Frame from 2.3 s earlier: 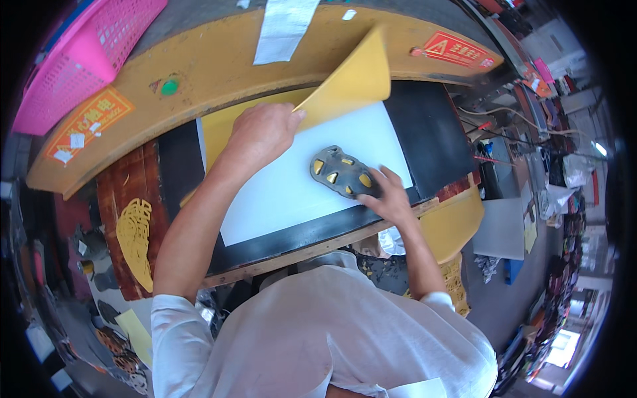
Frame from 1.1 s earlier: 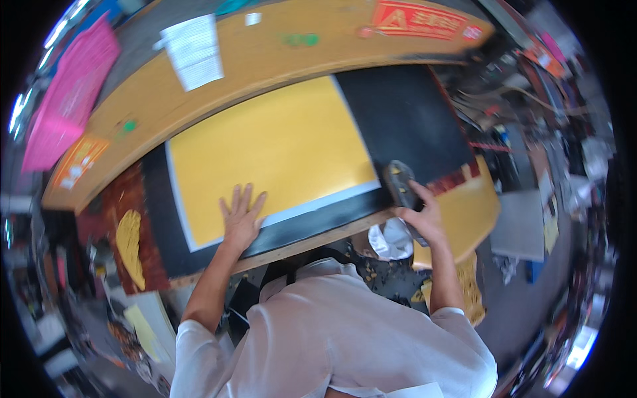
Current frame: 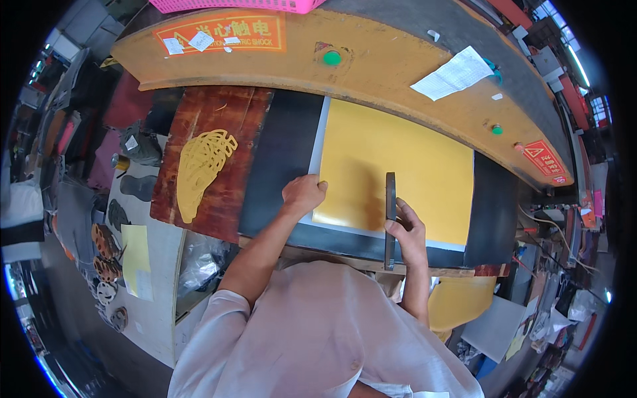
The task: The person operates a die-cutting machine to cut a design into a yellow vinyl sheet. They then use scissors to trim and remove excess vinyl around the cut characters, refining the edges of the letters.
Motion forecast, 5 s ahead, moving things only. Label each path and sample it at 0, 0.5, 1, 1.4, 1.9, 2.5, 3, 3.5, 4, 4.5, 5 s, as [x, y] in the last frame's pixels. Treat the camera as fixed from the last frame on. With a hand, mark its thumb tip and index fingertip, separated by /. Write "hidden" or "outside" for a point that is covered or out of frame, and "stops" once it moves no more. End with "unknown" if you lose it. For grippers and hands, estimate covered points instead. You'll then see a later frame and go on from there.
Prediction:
gray metal cutting die: [390, 219] [363, 193] [341, 177] [341, 170] [355, 115] [355, 115] [355, 115] [355, 115] [355, 115] [345, 173] [409, 178]
wooden sliding table with black mat: [353, 246] [353, 246] [353, 246] [347, 251] [349, 196] [389, 141] [371, 144] [368, 145] [359, 190] [366, 250] [366, 250]
left hand: [325, 183]/[316, 188] [310, 193]/[295, 198] [286, 233]/[278, 237] [286, 224]/[277, 231] [294, 169]/[284, 175] [322, 119]/[315, 124] [323, 124]/[319, 125] [327, 130]/[322, 134] [319, 184]/[315, 182] [309, 234]/[313, 216] [307, 246]/[310, 230]
right hand: [388, 223]/[398, 201] [353, 194]/[377, 174] [325, 185]/[357, 157] [321, 176]/[357, 151] [385, 179]/[398, 171] [488, 147]/[480, 146] [432, 156]/[434, 163] [435, 163]/[437, 171] [381, 170]/[392, 157] [330, 187]/[343, 160] [413, 187]/[410, 162]

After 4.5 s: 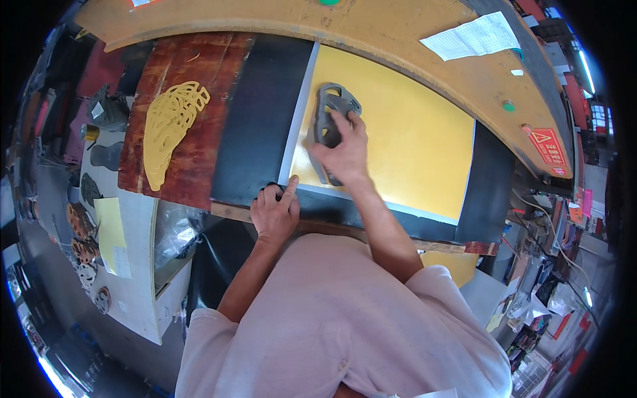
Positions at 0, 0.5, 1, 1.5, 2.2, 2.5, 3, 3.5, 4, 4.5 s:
yellow vinyl sheet: [390, 134] [390, 134] [390, 140] [412, 127] [432, 135] stops
gray metal cutting die: [336, 129] [413, 142] [409, 163] [406, 164] [402, 160] [399, 156] [373, 126] [385, 79] stops
wooden sliding table with black mat: [343, 209] [343, 209] [343, 209] [343, 209] [343, 209] [343, 209] [343, 209] [393, 140] [441, 122] [447, 132]
left hand: [291, 197]/[297, 178] [289, 211]/[293, 193] [303, 110]/[290, 114] [318, 101]/[319, 102] [328, 163]/[324, 134] [331, 158]/[325, 130] [304, 203]/[301, 195] [338, 132]/[332, 135] [443, 144]/[447, 129] [429, 136]/[428, 121]
right hand: [318, 145]/[333, 114] [418, 153]/[413, 123] [391, 182]/[404, 159] [342, 126]/[344, 110] [387, 175]/[406, 156] [380, 166]/[397, 149] [358, 137]/[376, 120] [436, 163]/[434, 159] [492, 180]/[488, 176] [551, 203]/[550, 200]

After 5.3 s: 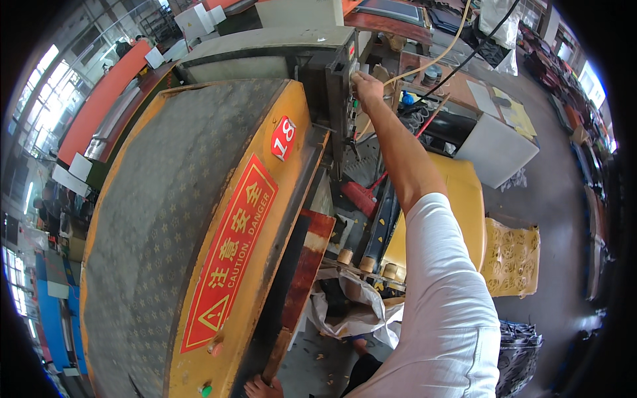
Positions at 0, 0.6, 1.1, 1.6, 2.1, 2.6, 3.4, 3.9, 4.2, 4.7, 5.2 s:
wooden sliding table with black mat: [271, 323] [271, 323] [271, 323] [251, 377] [262, 384] [281, 372] [296, 361] [296, 361] [296, 361] [296, 361] outside
left hand: [274, 377]/[258, 376] [284, 371]/[267, 370] [283, 365]/[265, 363] [276, 376]/[262, 371] [285, 392]/[269, 388] [310, 378]/[295, 374] [315, 386]/[299, 382] [316, 386]/[299, 382] [315, 386]/[299, 383] [321, 382]/[303, 377] [344, 397]/[342, 396]
right hand: [352, 74]/[352, 72] [339, 254]/[336, 256] [233, 370]/[234, 369] [275, 347]/[273, 342] [289, 360]/[286, 352] [341, 254]/[337, 251] [358, 73]/[356, 76] [354, 73]/[354, 77] [354, 73]/[354, 77] [329, 235]/[331, 241] [291, 397]/[287, 395]

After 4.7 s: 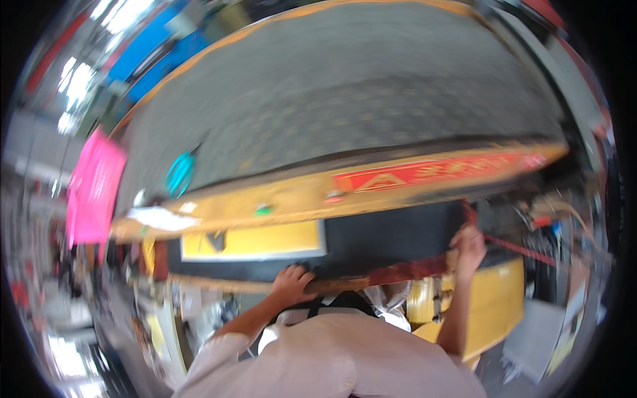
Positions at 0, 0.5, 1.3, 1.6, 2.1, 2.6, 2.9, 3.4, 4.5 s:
yellow vinyl sheet: [254, 240] [254, 240] [254, 240] [254, 240] [254, 240] [254, 240] [254, 240] [254, 240] [246, 265]
gray metal cutting die: [217, 239] [217, 239] [217, 239] [218, 256] [228, 282] [377, 301] [370, 305] stops
wooden sliding table with black mat: [274, 271] [252, 271] [243, 286] [243, 328] stops
left hand: [313, 292]/[312, 276] [291, 314]/[290, 311] [241, 323]/[247, 323] [205, 296]/[211, 301] [219, 297]/[220, 298] [221, 281]/[228, 281] [220, 272]/[219, 272] [236, 264]/[234, 252] [223, 269]/[222, 266]
right hand: [466, 232]/[461, 235] [290, 280]/[290, 274] [256, 303]/[263, 297] [224, 280]/[226, 261] [229, 288]/[246, 266] [368, 295]/[394, 286] [319, 285]/[327, 272] [222, 287]/[232, 286] [219, 258]/[227, 266]

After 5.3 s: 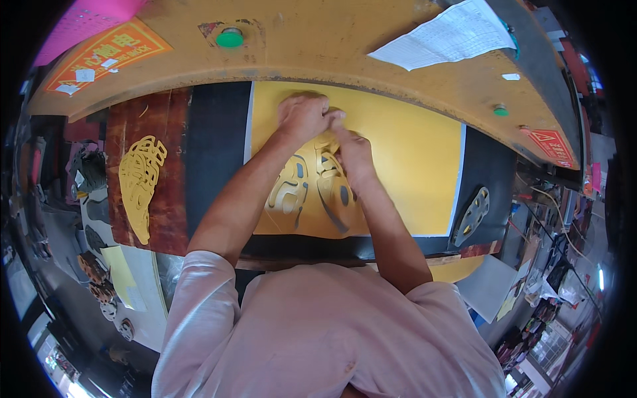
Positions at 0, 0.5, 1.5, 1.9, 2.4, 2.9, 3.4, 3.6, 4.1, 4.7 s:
left hand: [339, 115]/[318, 116] [333, 104]/[317, 109] [322, 163]/[328, 161] [322, 164]/[328, 147] [319, 162]/[327, 152] [314, 176]/[311, 161] [313, 175]/[312, 161] [323, 180]/[325, 170] [312, 180]/[315, 175] [307, 207]/[308, 211]
right hand: [333, 125]/[335, 145] [326, 134]/[333, 147] [362, 193]/[359, 191] [348, 158]/[348, 159] [373, 145]/[370, 139] [334, 185]/[331, 173] [382, 164]/[373, 162] [401, 201]/[394, 196] [398, 271]/[391, 270] [415, 270]/[410, 270]

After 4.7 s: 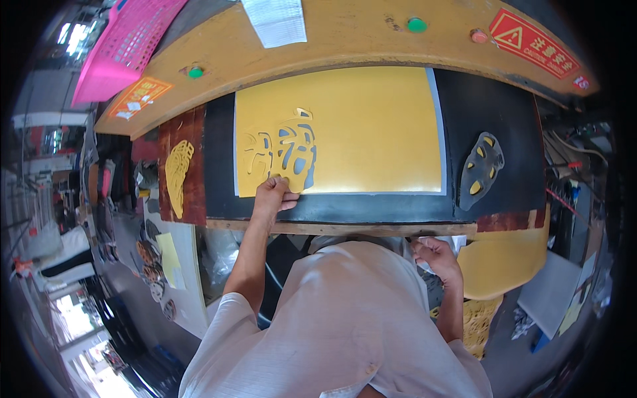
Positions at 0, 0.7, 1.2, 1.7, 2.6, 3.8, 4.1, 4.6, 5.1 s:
yellow vinyl sheet: [336, 129] [336, 129] [336, 129] [328, 128] [320, 130] [260, 101] [260, 101] [260, 101] hidden
gray metal cutting die: [481, 170] [481, 170] [481, 170] [481, 170] [481, 170] [345, 118] [345, 128] [343, 96] hidden
wooden sliding table with black mat: [336, 209] [336, 209] [336, 209] [336, 209] [336, 209] [336, 209] [345, 219] [339, 170] [344, 99]
white cutting board: [338, 131] [338, 131] [338, 131] [331, 129] [323, 131] [267, 103] stops
left hand: [287, 178]/[291, 183] [303, 204]/[303, 197] [267, 202]/[264, 203] [262, 190]/[261, 204] [254, 185]/[251, 199] [266, 205]/[262, 217] [266, 205]/[263, 218] [261, 162]/[259, 176] [337, 106]/[330, 111]
right hand: [420, 248]/[416, 249] [461, 181]/[462, 175] [421, 202]/[423, 206] [420, 186]/[427, 206] [422, 182]/[430, 198] [335, 142]/[340, 121] [344, 143]/[356, 126] [396, 143]/[398, 139] [405, 174]/[404, 171]

